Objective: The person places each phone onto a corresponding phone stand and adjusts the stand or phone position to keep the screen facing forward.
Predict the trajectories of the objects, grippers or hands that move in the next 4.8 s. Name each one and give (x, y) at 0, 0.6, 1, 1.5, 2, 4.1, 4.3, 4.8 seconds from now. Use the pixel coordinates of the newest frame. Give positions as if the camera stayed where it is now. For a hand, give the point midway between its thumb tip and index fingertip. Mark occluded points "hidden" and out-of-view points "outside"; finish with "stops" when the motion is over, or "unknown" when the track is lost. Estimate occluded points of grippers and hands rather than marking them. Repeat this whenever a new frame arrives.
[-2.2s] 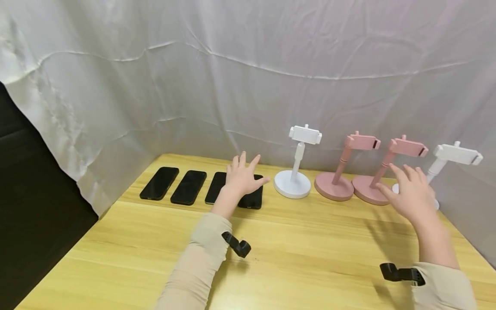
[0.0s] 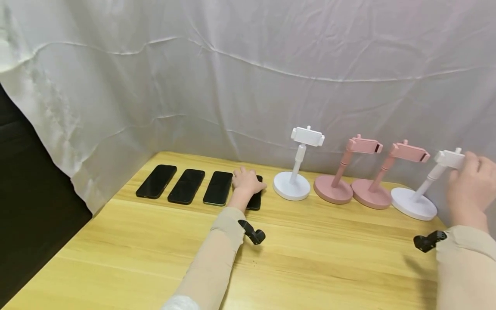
black smartphone: (251, 192) (251, 192) (252, 189) (253, 186) (254, 182) (273, 167) (277, 168) (291, 170)
left hand: (261, 179) (262, 177) (263, 173) (263, 168) (264, 164) (286, 154) (290, 157) (303, 159)

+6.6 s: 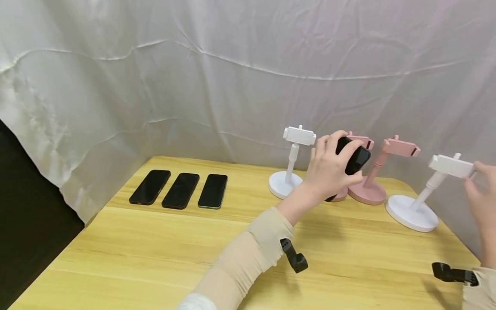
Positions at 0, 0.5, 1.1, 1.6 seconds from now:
black smartphone: (346, 169) (370, 168) (389, 164) hidden
left hand: (361, 157) (387, 157) (408, 154) unknown

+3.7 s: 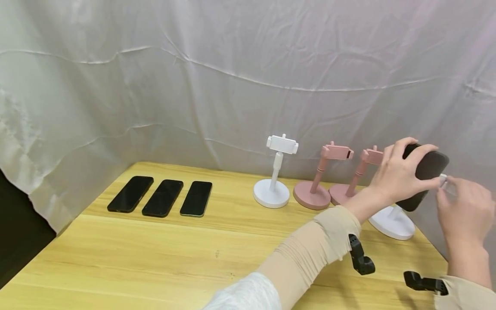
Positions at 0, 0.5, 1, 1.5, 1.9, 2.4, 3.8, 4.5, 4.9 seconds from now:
black smartphone: (420, 177) (427, 182) (430, 181) (416, 177) (432, 182) (430, 180) (431, 179) stops
white phone stand: (400, 209) (399, 213) (400, 213) (399, 209) (401, 208) (400, 207) (407, 211) (409, 215) (408, 215)
left hand: (439, 165) (448, 172) (452, 170) (437, 164) (454, 168) (452, 168) (450, 164) stops

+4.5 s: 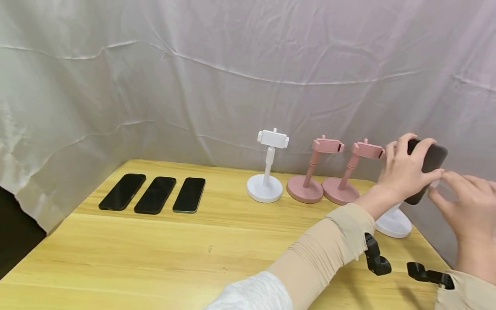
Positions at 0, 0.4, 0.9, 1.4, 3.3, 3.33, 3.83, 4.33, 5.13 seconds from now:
black smartphone: (422, 171) (422, 171) (420, 171) (421, 171) (419, 170) (419, 169) (420, 170) (421, 170) (410, 169)
white phone stand: (398, 207) (397, 208) (392, 206) (391, 206) (385, 203) (385, 203) (390, 204) (391, 203) (377, 203)
left hand: (440, 156) (441, 156) (440, 156) (440, 156) (438, 155) (438, 155) (439, 156) (430, 158) (363, 163)

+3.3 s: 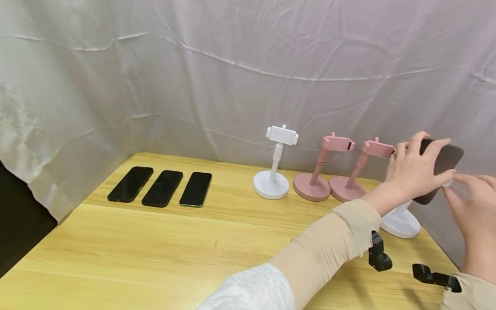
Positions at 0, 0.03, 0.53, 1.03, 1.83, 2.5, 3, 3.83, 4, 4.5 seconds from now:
white phone stand: (406, 205) (406, 205) (409, 205) (410, 205) (394, 204) stops
left hand: (454, 156) (453, 156) (454, 157) (445, 159) (374, 163) (329, 169) (298, 166) (239, 134) (232, 130) unknown

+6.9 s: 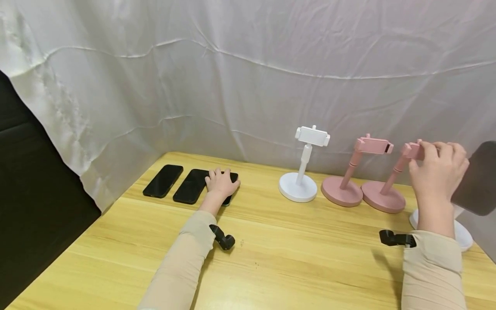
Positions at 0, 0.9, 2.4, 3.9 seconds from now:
black smartphone with green edge: (225, 189) (225, 190) (228, 181) (231, 168)
pink phone stand: (394, 176) (394, 176) (398, 185) (398, 187)
left hand: (236, 174) (237, 175) (240, 165) (241, 153)
right hand: (422, 148) (421, 149) (419, 156) (421, 161)

